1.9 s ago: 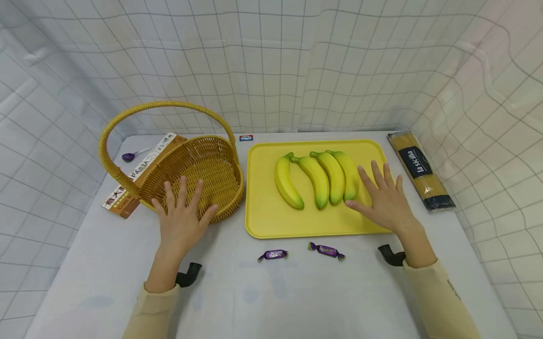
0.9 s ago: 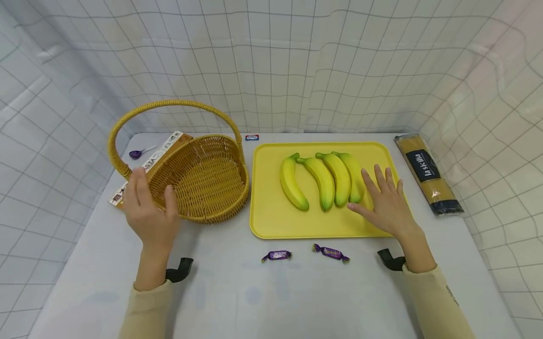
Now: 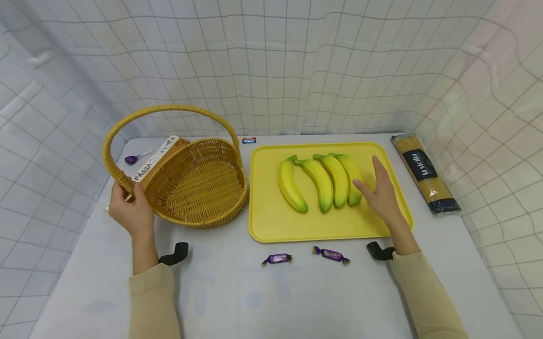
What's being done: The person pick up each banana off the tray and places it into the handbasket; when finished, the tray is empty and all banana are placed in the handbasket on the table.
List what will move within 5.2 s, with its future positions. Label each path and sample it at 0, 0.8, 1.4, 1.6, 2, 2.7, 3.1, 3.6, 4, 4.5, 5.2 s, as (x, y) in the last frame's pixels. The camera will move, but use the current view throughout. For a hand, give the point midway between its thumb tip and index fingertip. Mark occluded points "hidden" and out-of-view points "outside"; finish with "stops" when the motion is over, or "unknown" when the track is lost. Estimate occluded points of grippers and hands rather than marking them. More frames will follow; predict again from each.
yellow banana with green tips: (353, 175) (353, 175) (353, 175) (353, 174) (354, 173) (358, 167) (350, 163) (311, 158) (265, 158) (216, 160) (201, 165)
right hand: (355, 168) (351, 171) (349, 173) (348, 173) (350, 174) (356, 170) (346, 166) (307, 159) (263, 160) (218, 162) (201, 166)

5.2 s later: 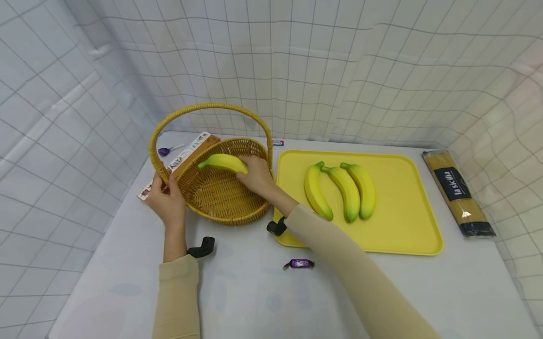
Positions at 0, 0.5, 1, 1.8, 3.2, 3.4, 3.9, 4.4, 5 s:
right hand: (231, 164) (233, 163) (235, 163) (230, 162) (359, 170) (368, 170) (371, 173) (367, 178) (362, 184)

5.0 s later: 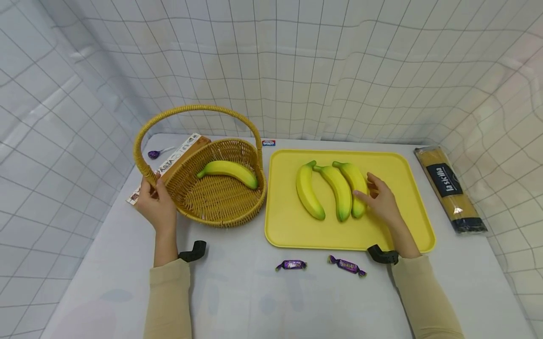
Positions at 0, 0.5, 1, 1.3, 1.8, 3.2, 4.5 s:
yellow banana with green tips: (357, 184) (357, 184) (358, 184) (360, 184) (363, 182) (292, 172) (219, 176)
right hand: (353, 182) (352, 184) (353, 184) (355, 184) (359, 182) (290, 173) (215, 177)

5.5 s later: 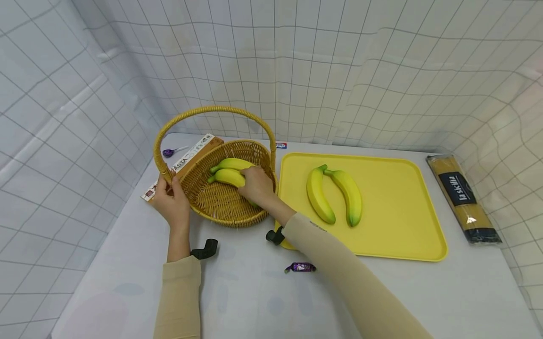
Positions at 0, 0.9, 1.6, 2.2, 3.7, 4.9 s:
right hand: (231, 180) (229, 173) (241, 180) (307, 179) (351, 181) (344, 188)

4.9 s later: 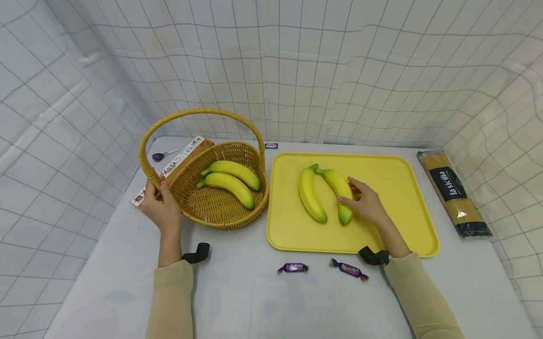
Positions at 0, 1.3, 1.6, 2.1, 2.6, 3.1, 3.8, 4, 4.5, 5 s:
yellow banana with green tips: (341, 189) (349, 184) (349, 177) (328, 170) (292, 172) (234, 172) (213, 186) (214, 189) (215, 191) (217, 193)
right hand: (335, 187) (344, 183) (342, 177) (322, 170) (284, 171) (230, 173) (207, 186) (208, 189) (209, 192) (211, 194)

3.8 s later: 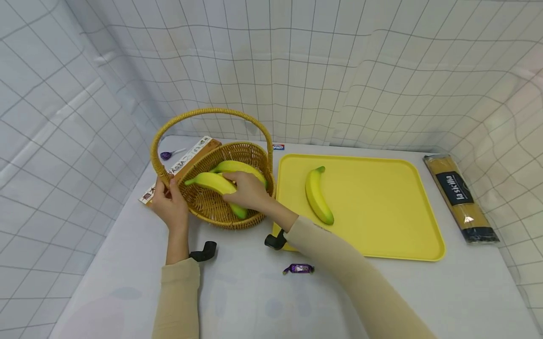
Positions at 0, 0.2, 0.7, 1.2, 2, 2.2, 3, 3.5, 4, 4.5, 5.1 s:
yellow banana with green tips: (221, 186) (221, 188) (222, 190) (224, 192) (225, 193) stops
right hand: (215, 185) (216, 188) (216, 191) (218, 193) (219, 192) (218, 190) (247, 185) (297, 181) (312, 184) (312, 190) (307, 195)

